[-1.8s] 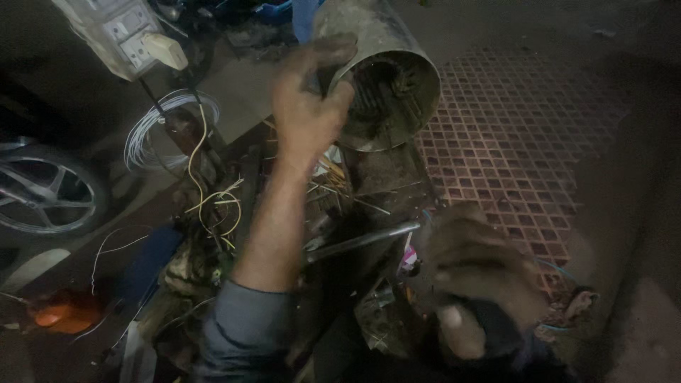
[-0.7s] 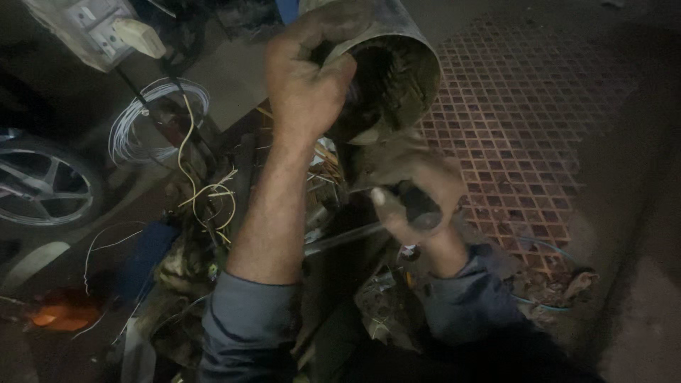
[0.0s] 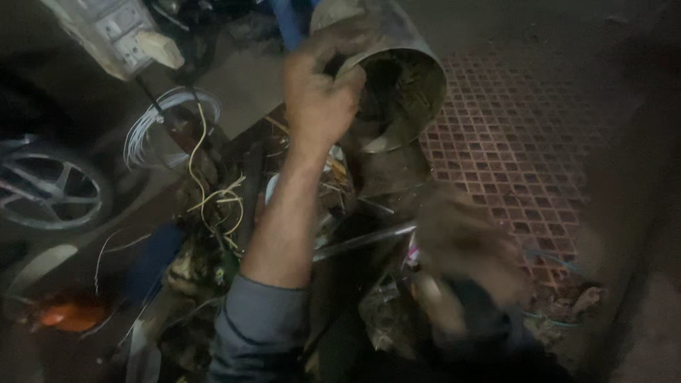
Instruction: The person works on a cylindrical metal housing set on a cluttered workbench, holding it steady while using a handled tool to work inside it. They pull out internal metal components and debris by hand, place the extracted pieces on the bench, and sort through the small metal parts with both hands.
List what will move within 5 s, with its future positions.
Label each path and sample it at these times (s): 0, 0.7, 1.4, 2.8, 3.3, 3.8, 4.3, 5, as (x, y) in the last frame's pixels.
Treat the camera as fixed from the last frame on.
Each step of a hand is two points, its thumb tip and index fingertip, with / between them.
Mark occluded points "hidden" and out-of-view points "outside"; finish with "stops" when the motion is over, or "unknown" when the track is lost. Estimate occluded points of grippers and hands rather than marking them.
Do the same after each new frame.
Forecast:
dark-handled metal tool: (464, 289) (418, 225) (402, 199) (395, 214) (406, 186) (444, 252) (410, 229) (426, 219)
left hand: (350, 71)/(361, 35) (347, 74)/(358, 45) (349, 79)/(363, 45) (346, 86)/(359, 49) (347, 82)/(358, 47) (346, 81)/(358, 44) (341, 83)/(350, 49) (334, 91)/(338, 56)
right hand: (414, 271)/(415, 256) (384, 215)/(389, 201) (372, 188)/(376, 176) (361, 204)/(364, 191) (373, 181)/(376, 173) (423, 325)/(426, 300) (377, 222)/(383, 205) (390, 212)/(393, 203)

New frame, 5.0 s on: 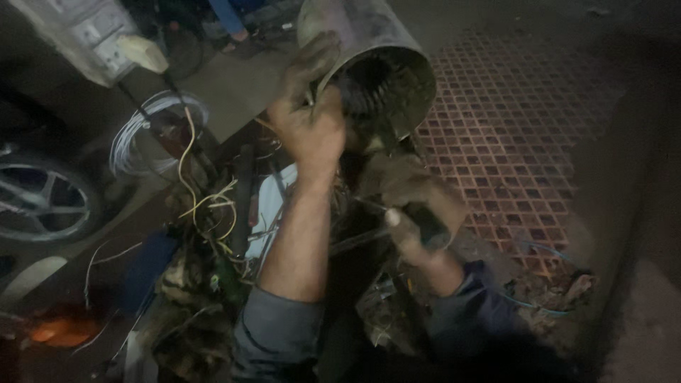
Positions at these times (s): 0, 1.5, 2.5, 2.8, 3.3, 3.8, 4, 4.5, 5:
dark-handled metal tool: (424, 217) (389, 199) (385, 219) (383, 226) (391, 211) (394, 216) (403, 218) (429, 211) (398, 222)
left hand: (325, 90)/(328, 54) (366, 62)/(392, 27) (363, 78)/(382, 30) (364, 77)/(381, 27) (362, 78)/(381, 37) (362, 74)/(380, 27) (361, 70)/(381, 24) (354, 72)/(374, 25) (354, 74)/(370, 32)
right hand: (387, 212)/(389, 201) (356, 183)/(361, 174) (351, 205)/(356, 191) (343, 215)/(351, 194) (353, 203)/(360, 185) (356, 204)/(360, 191) (367, 211)/(370, 196) (404, 270)/(410, 247) (362, 212)/(367, 195)

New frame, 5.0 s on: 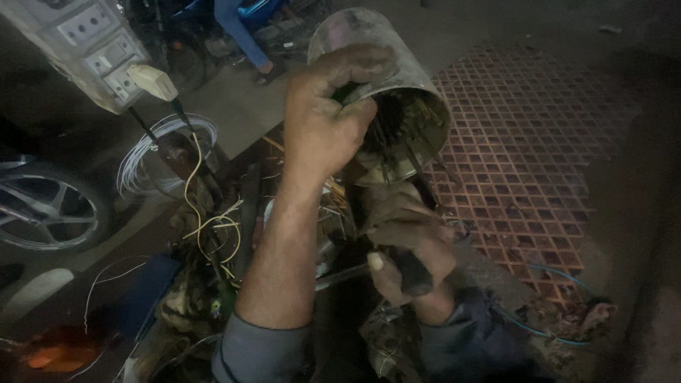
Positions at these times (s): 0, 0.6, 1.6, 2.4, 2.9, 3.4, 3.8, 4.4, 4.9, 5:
dark-handled metal tool: (409, 264) (387, 275) (416, 265) (457, 328) (395, 263) (419, 254) (415, 255) (404, 256) (414, 243) (397, 246)
left hand: (365, 105)/(382, 65) (359, 109)/(378, 64) (344, 112)/(359, 74) (343, 115)/(360, 73) (340, 116)/(353, 74) (338, 118)/(348, 80) (337, 117)/(349, 82) (340, 113)/(350, 72) (342, 114)/(353, 80) (341, 114)/(355, 76)
right hand: (370, 252)/(376, 233) (357, 253)/(362, 239) (377, 250)/(383, 233) (404, 323)/(408, 294) (361, 247)/(368, 227) (381, 240)/(383, 222) (377, 240)/(381, 226) (379, 235)/(381, 222) (376, 230)/(376, 218) (368, 229)/(369, 217)

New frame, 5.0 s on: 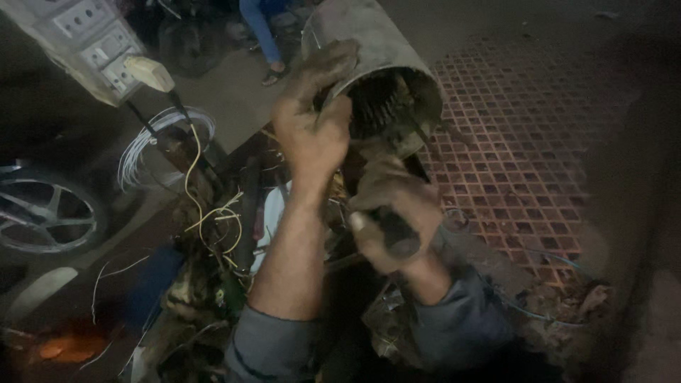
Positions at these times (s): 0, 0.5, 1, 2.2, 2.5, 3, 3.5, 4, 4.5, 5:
dark-handled metal tool: (394, 226) (406, 258) (395, 213) (424, 248) (457, 285) (436, 278) (489, 326) (428, 241) (408, 231) (402, 237)
left hand: (336, 100)/(349, 62) (337, 97)/(349, 59) (336, 98)/(346, 56) (335, 97)/(337, 66) (329, 117)/(329, 77) (327, 117)/(327, 77) (327, 115)/(325, 74) (377, 191)/(377, 150) (381, 181)/(387, 135) (369, 182)/(375, 149)
right hand: (365, 210)/(366, 199) (374, 240)/(377, 223) (361, 202)/(365, 193) (388, 225)/(390, 217) (408, 272)/(414, 255) (397, 254)/(399, 243) (426, 303)/(423, 278) (388, 229)/(391, 217) (372, 218)/(379, 211) (369, 236)/(372, 227)

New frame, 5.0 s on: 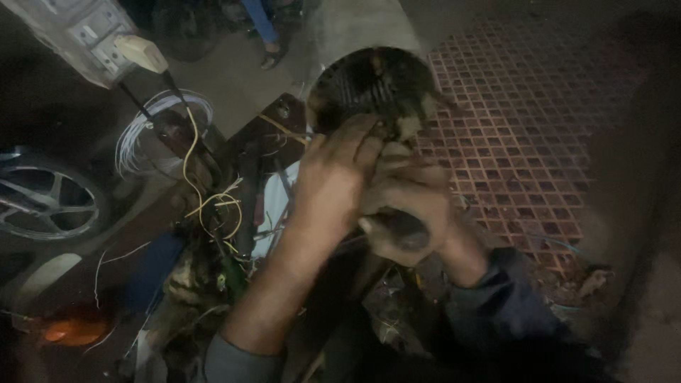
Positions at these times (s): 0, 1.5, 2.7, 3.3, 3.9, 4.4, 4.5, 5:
cylindrical metal motor housing: (368, 64) (374, 61) (385, 54) (382, 57) (378, 58) (383, 58) (383, 57) (380, 64)
dark-handled metal tool: (402, 221) (494, 301) (450, 202) (451, 195) (516, 303) (456, 212) (446, 212) (470, 227)
left hand: (369, 166)/(375, 132) (315, 105)/(323, 27) (332, 114)/(332, 31) (322, 112)/(326, 30) (341, 127)/(313, 50) (340, 125)/(316, 52) (339, 127)/(316, 54) (339, 126)/(313, 58)
right hand: (369, 220)/(372, 212) (438, 279)/(458, 260) (411, 197)/(413, 185) (406, 184)/(407, 181) (461, 276)/(459, 253) (417, 212)/(417, 199) (406, 205)/(409, 191) (426, 216)/(428, 210)

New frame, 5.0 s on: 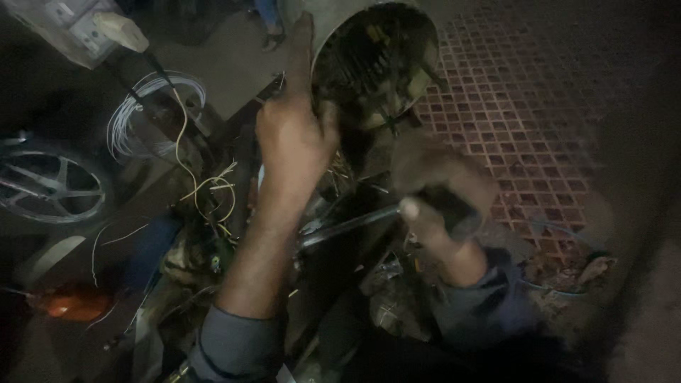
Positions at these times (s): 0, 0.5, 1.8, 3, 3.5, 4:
dark-handled metal tool: (447, 206) (483, 242) (430, 149) (504, 265) (426, 176) (430, 197)
left hand: (327, 107)/(296, 34) (328, 88)/(300, 11) (331, 88)/(306, 35) (331, 93)/(311, 69) (331, 96)/(291, 33) (325, 99)/(289, 41)
right hand: (403, 196)/(406, 190) (442, 231)/(441, 215) (378, 154)/(383, 150) (456, 257)/(455, 233) (385, 163)/(391, 154) (391, 196)/(394, 188)

